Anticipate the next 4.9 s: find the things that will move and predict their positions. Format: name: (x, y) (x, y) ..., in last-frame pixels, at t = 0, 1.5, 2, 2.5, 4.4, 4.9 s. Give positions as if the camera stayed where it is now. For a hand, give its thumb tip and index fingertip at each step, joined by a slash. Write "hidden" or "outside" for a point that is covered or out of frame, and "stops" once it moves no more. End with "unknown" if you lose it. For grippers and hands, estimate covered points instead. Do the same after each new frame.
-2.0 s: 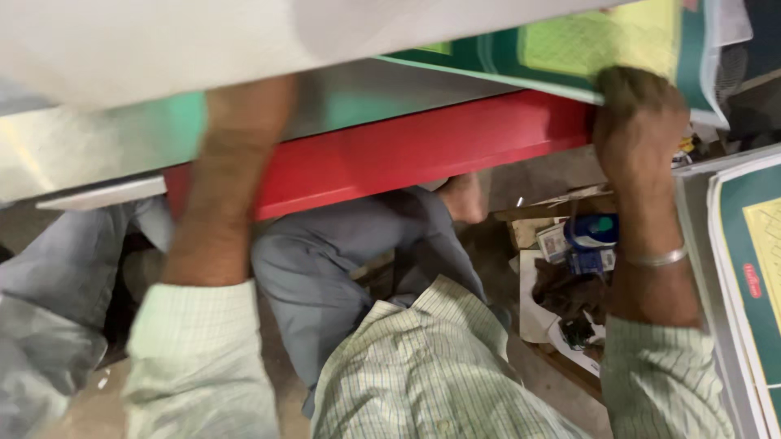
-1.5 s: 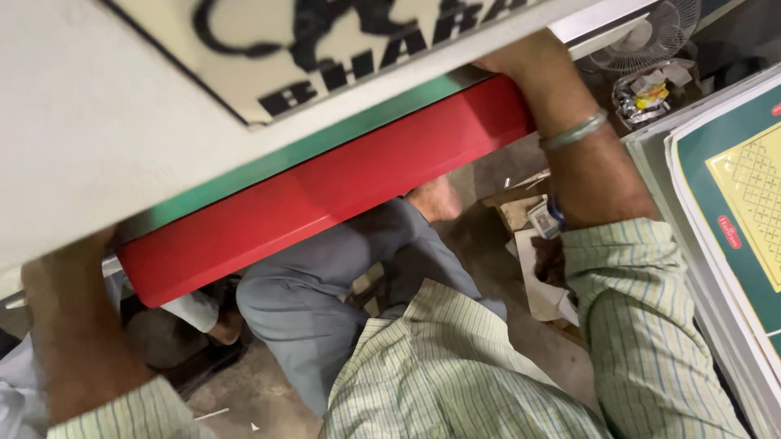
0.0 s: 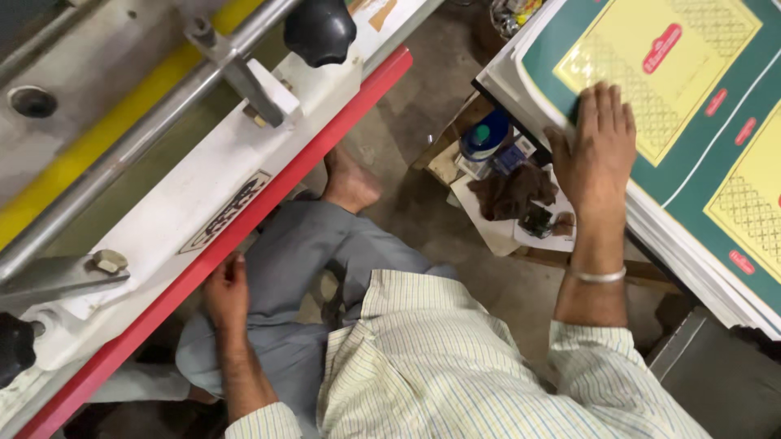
green and yellow printed sheet: (696, 122) (650, 80) (638, 73) (501, 32) hidden hidden
left hand: (242, 254)/(236, 247) (256, 250)/(246, 251) (259, 248)/(248, 245) (336, 191)/(333, 167) (103, 299)/(67, 289) (260, 276)/(254, 267)
right hand: (548, 128)/(592, 83) (593, 117)/(595, 96) (605, 106)/(602, 101) (395, 62)/(379, 39) outside (540, 114)/(576, 74)

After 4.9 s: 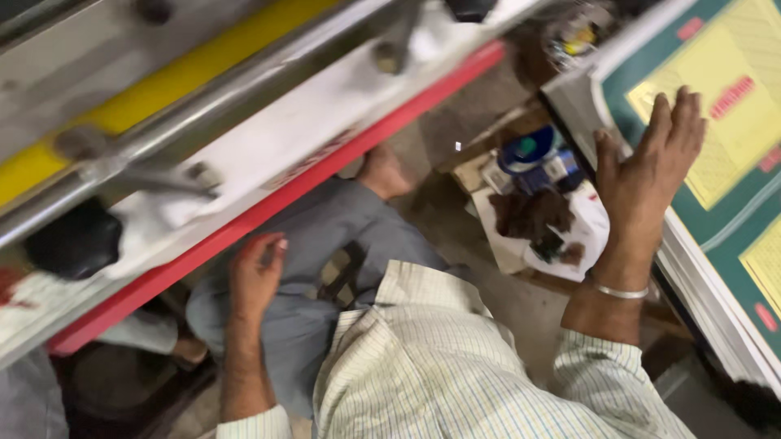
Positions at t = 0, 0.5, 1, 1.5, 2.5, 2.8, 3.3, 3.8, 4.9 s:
green and yellow printed sheet: (726, 159) (771, 180) (758, 153) (707, 126) (665, 122) (541, 101) (339, 14) hidden hidden
left hand: (284, 243)/(279, 233) (267, 214)/(264, 208) (267, 210)/(263, 205) (268, 207)/(260, 199) (333, 239)/(330, 221) (403, 171)/(408, 135) (130, 68)/(125, 72) (25, 162)/outside (297, 266)/(288, 249)
right hand: (601, 137)/(649, 104) (652, 154)/(655, 144) (666, 148)/(668, 133) (641, 157)/(646, 139) (645, 110)/(646, 102) (485, 72)/(473, 47) (471, 9)/outside outside (584, 101)/(618, 69)

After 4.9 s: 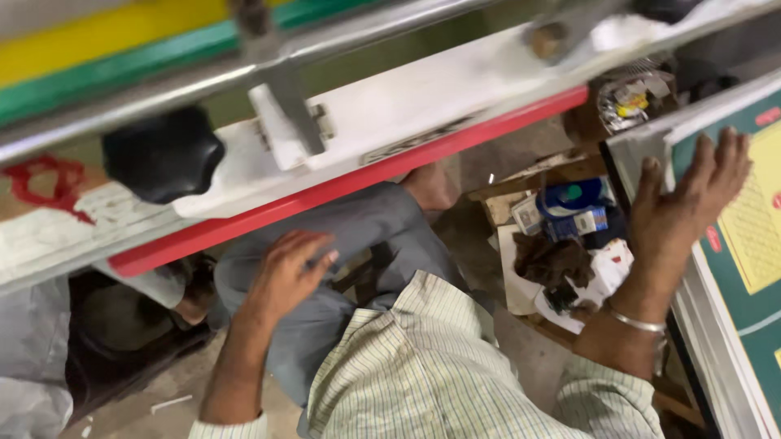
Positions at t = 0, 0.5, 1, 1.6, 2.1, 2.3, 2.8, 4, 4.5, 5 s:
green and yellow printed sheet: (744, 232) outside outside (759, 193) (734, 180) (724, 181) (707, 161) hidden hidden hidden
left hand: (331, 254)/(326, 235) (316, 191)/(314, 184) (309, 185)/(308, 179) (305, 188)/(302, 182) (310, 184)/(305, 177) (311, 184)/(305, 178) (396, 241)/(396, 225) (38, 39)/(23, 15) (150, 151)/(129, 136) (181, 183)/(159, 162)
right hand: (651, 159)/(696, 136) (670, 225)/(697, 213) outside (685, 224)/(696, 211) (699, 227)/(710, 211) (699, 226)/(707, 214) (663, 142)/(657, 130) unknown

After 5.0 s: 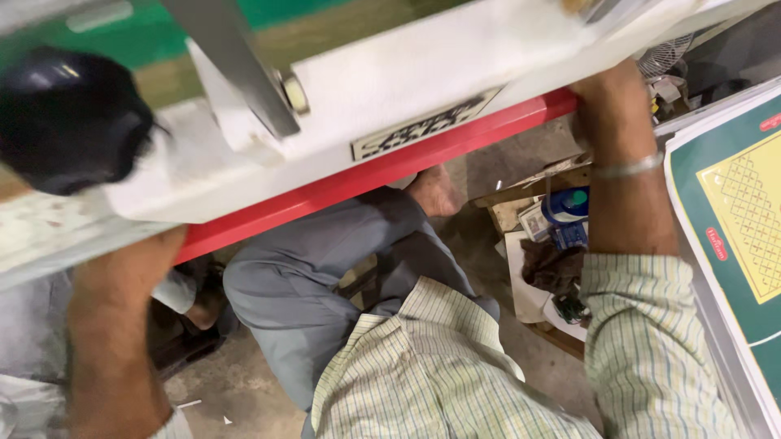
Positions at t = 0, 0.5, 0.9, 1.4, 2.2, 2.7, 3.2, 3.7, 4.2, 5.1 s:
green and yellow printed sheet: (738, 226) (738, 226) (740, 220) (713, 211) (733, 229) (756, 249) (690, 194) (522, 30) hidden hidden
left hand: (190, 184)/(170, 163) (334, 229)/(329, 225) (332, 209)/(328, 205) (333, 205)/(329, 202) (326, 208)/(322, 202) (329, 209)/(325, 203) (399, 232)/(400, 214) (310, 24)/outside (113, 90)/(91, 64) (222, 249)/(203, 208)
right hand: (546, 19)/outside (659, 206)/(699, 184) (696, 248)/(716, 233) (713, 241)/(722, 236) outside (671, 223)/(680, 212) (648, 132)/(648, 109) (509, 51)/(491, 36) outside (576, 51)/(583, 28)

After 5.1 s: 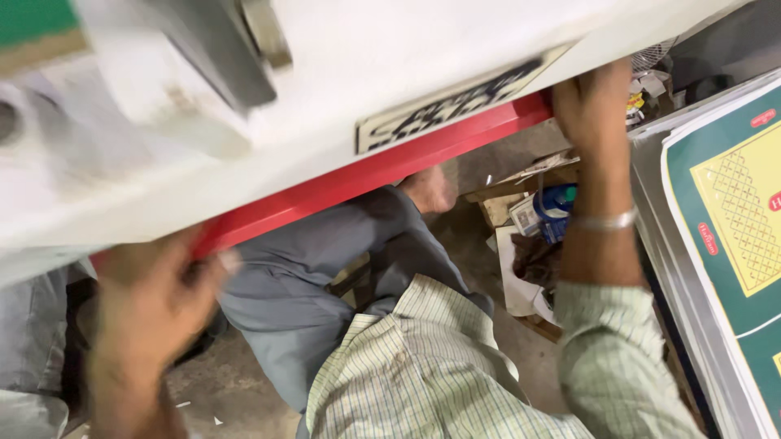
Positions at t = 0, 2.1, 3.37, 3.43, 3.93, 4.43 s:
green and yellow printed sheet: (738, 226) hidden (663, 132) (642, 111) outside hidden
left hand: (231, 260)/(211, 221) (290, 188)/(291, 183) (447, 213)/(456, 191) (470, 177)/(483, 152) (168, 54)/(156, 53) (112, 131)/(92, 116)
right hand: (560, 67)/(567, 45) outside (582, 103)/(573, 71) (543, 88)/(532, 55) (539, 36)/(527, 25) (479, 11)/(485, 7)

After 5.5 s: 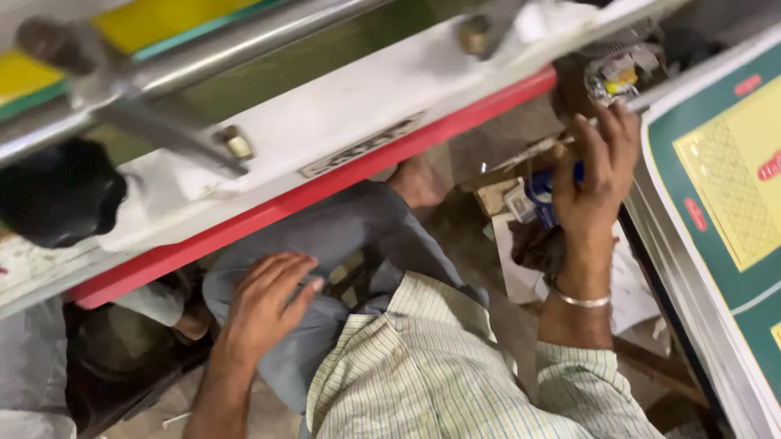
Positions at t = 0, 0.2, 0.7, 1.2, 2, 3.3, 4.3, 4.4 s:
green and yellow printed sheet: (732, 201) (732, 201) outside outside (749, 188) (568, 42) hidden hidden
left hand: (317, 283)/(311, 261) (308, 228)/(302, 218) (304, 211)/(298, 205) (306, 211)/(299, 204) (306, 208)/(299, 203) (410, 58)/(403, 59) (128, 165)/(75, 141) (134, 166)/(85, 148)
right hand: (562, 140)/(581, 115) (639, 184)/(686, 166) (647, 208)/(675, 192) outside (679, 209)/(685, 190) (471, 72)/(455, 53) outside outside

